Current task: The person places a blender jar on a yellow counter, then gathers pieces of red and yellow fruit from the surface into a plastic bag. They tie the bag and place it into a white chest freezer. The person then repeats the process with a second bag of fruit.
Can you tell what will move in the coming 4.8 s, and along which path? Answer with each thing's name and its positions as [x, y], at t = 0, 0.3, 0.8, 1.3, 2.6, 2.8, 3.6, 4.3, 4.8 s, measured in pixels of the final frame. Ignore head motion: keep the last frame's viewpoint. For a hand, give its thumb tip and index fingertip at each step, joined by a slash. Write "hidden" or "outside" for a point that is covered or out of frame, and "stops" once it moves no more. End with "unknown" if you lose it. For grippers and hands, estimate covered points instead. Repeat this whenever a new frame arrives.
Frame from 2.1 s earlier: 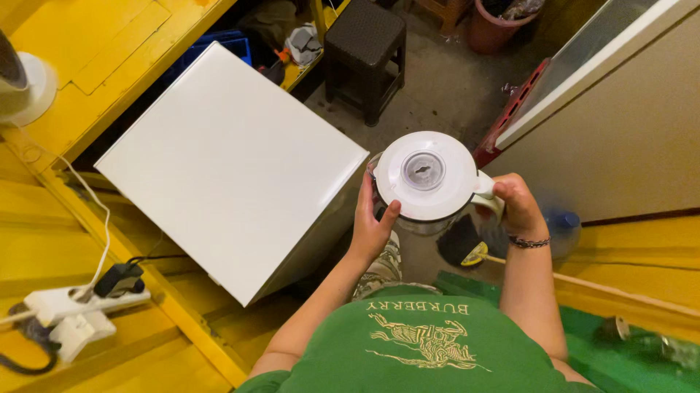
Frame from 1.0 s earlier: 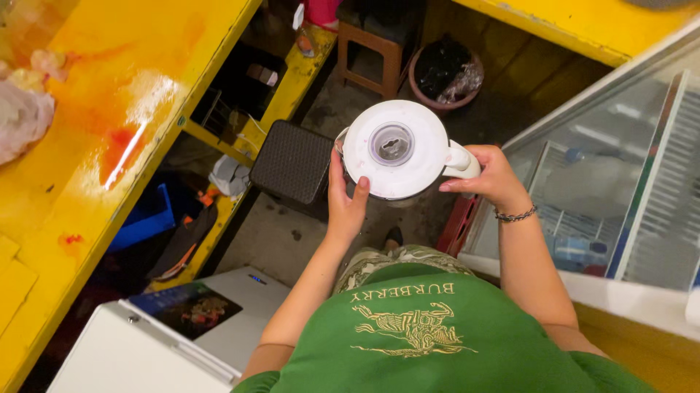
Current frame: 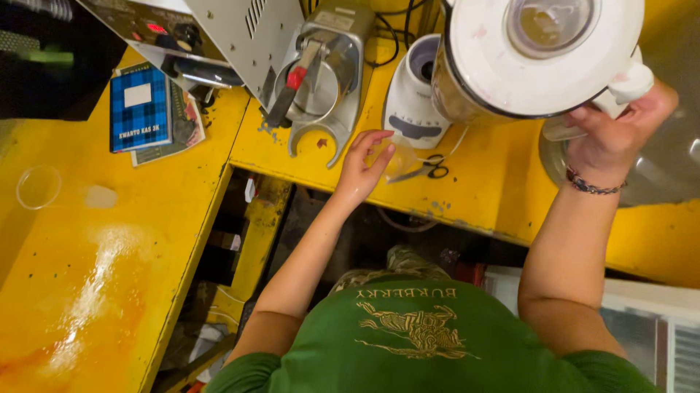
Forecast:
blender jar with white lid: [530, 57] outside [470, 23] [455, 32] [475, 69] [475, 69] [475, 69] hidden hidden
left hand: [393, 150]/[391, 134] [403, 95]/[383, 64] [421, 108]/[395, 54] [420, 115]/[390, 66] [389, 164]/[387, 115] [395, 174]/[388, 118] [352, 294]/[343, 286] outside outside
right hand: [579, 100]/[598, 72] [557, 17]/outside outside [514, 26]/[522, 22] [414, 185]/[424, 163] [404, 195]/[417, 176] [376, 290]/[370, 276] [379, 387]/[382, 372] outside

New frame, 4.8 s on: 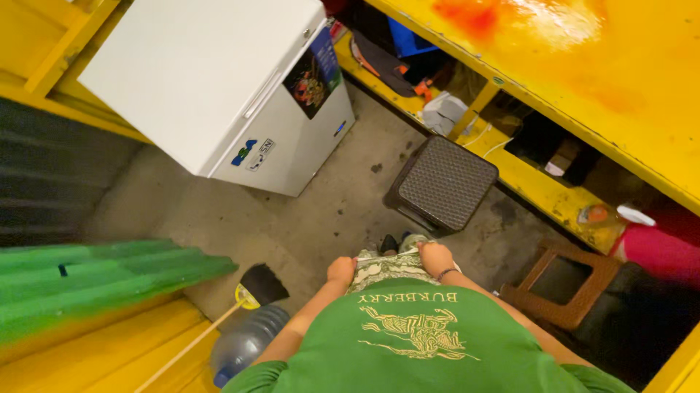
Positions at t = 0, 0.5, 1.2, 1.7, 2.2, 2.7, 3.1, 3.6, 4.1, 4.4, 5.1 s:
left hand: [362, 254]/[353, 263] [345, 220]/[335, 229] [338, 100]/[334, 85] [355, 68]/[354, 54] [355, 66]/[355, 59] [347, 72]/[341, 60] [350, 80]/[345, 72] [372, 60]/[374, 54] outside outside outside
right hand: [414, 241]/[422, 251] [382, 187]/[395, 197] [364, 111]/[375, 111] [384, 58]/[394, 47] [389, 57]/[402, 48] [392, 56]/[415, 37] [404, 50]/[413, 43] [403, 41]/[401, 42] outside outside outside

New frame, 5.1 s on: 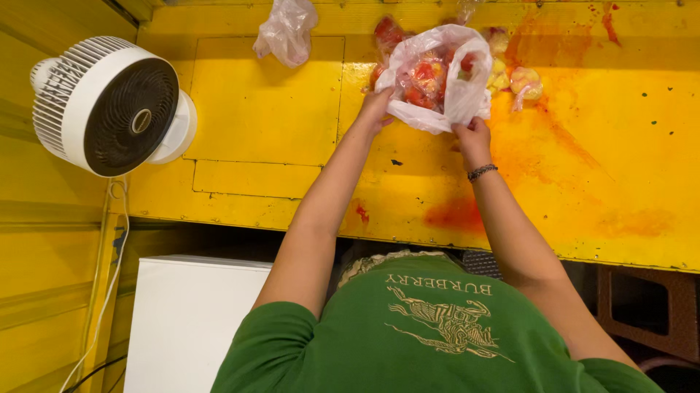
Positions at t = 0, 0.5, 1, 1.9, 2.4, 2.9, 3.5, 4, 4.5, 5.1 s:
white plastic bag of fruit: [434, 80] [406, 128] [397, 157] [399, 152] [411, 173] [399, 173] [399, 179] [396, 185] [405, 185] [409, 189]
wrapped red fruit packet: [378, 75] [378, 75] [378, 75] [378, 75] [378, 75] [378, 75] [373, 92] [368, 105] [395, 111] [407, 112]
left hand: [394, 86]/[393, 89] [349, 129]/[358, 123] [326, 166]/[332, 164] [339, 149]/[345, 151] [323, 179]/[330, 173] [339, 180]/[329, 172] [364, 201]/[328, 168] [358, 204]/[330, 168] [364, 208]/[330, 173] [361, 209]/[327, 176]
right hand: [450, 121]/[457, 118] [446, 175]/[444, 175] [453, 194]/[456, 194] [458, 149]/[458, 139] [483, 155]/[486, 144] [481, 142]/[488, 115] [361, 113]/[344, 101] [383, 116]/[359, 104] [397, 119]/[393, 99] [413, 127]/[408, 101]

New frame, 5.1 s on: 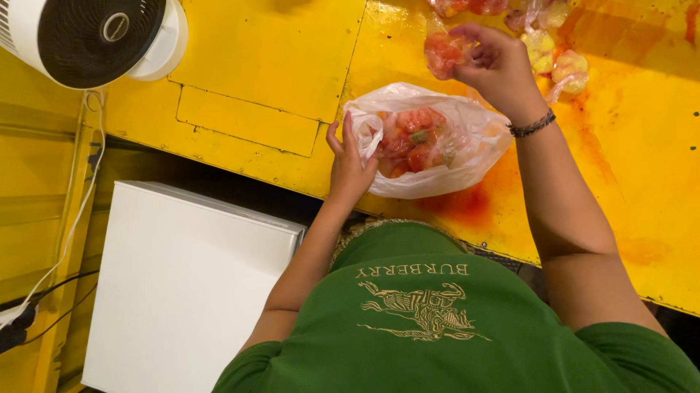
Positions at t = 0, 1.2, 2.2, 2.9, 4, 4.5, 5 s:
white plastic bag of fruit: [427, 142] [437, 132] [432, 143] [430, 144] [432, 134] [436, 125] [439, 117]
wrapped red fruit packet: [446, 52] [402, 163] hidden hidden hidden hidden hidden
wrapped red fruit packet: [489, 5] hidden outside outside [473, 33] [474, 50] [498, 40]
left hand: [374, 154]/[345, 112] [382, 153]/[379, 124] [398, 136]/[390, 105] [399, 131]/[391, 104] [395, 127]/[384, 100] [394, 129]/[380, 99] [389, 132]/[372, 104]
right hand: [451, 72]/[453, 38] [422, 163]/[417, 136] [487, 8]/outside [480, 10]/outside [463, 49]/[479, 21] [472, 53]/[477, 45] [497, 41]/[498, 35]

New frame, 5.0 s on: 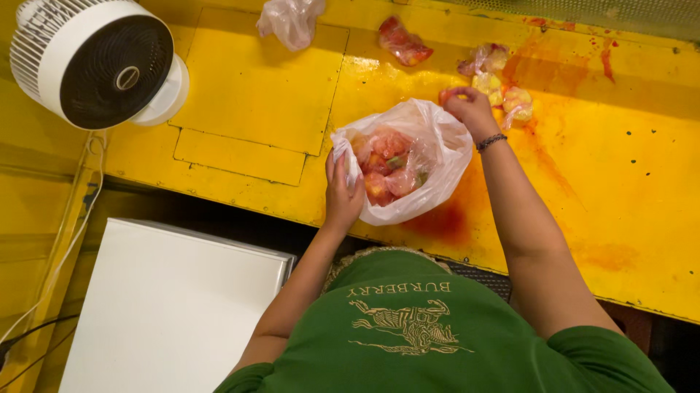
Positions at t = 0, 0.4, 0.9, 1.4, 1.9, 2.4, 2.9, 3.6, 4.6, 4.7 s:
white plastic bag of fruit: [402, 162] [395, 166] [399, 162] [405, 165] [399, 169] [396, 171] [396, 171] [396, 172] [392, 135] [390, 131]
wrapped red fruit packet: [451, 98] [420, 104] [377, 181] [387, 180] [392, 182] [392, 183] [393, 180] [393, 185] hidden hidden
left hand: [360, 176]/[344, 153] [359, 176]/[341, 152] [355, 184]/[337, 158] [355, 191]/[339, 167] [357, 194]/[342, 169] [358, 196]/[343, 170] [359, 198]/[345, 170] [365, 194]/[346, 165] [356, 123]/[342, 98] [354, 119]/[341, 96]
right hand: [448, 99]/[449, 95] [417, 121]/[417, 100] [377, 194]/[378, 169] [391, 191]/[390, 168] [398, 205]/[400, 174] [393, 206]/[401, 179] [396, 210]/[400, 176] [398, 203]/[397, 182] [396, 100]/[403, 70] [399, 84]/[408, 56]

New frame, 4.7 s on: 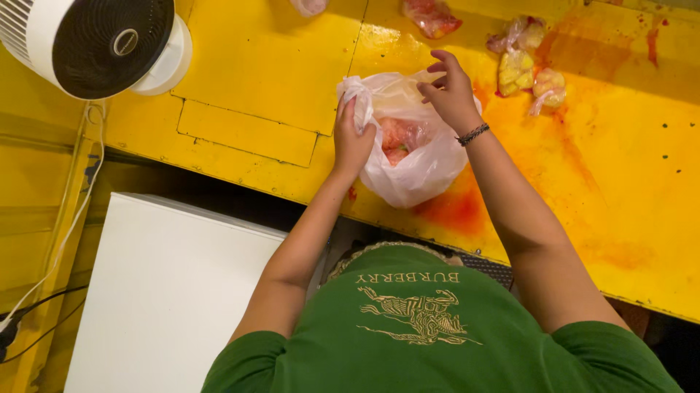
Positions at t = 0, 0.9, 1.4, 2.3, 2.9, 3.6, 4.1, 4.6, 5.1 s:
white plastic bag of fruit: [407, 139] [412, 131] [406, 131] [418, 145] [418, 142] [421, 145] [417, 155] stops
wrapped red fruit packet: [440, 23] [435, 7] [430, 42] [463, 75] [402, 136] [400, 143] hidden hidden hidden
left hand: [368, 124]/[355, 97] [367, 117]/[350, 94] [359, 129]/[343, 106] [380, 145]/[371, 118] [373, 148]/[364, 120] [376, 149]/[370, 120] stops
right hand: [420, 86]/[433, 53] [438, 44]/[430, 15] [428, 59]/[432, 42] [475, 85]/[475, 71] [410, 152]/[410, 136] [399, 153]/[397, 133] [414, 67]/[417, 47] [419, 16]/outside [423, 28]/outside

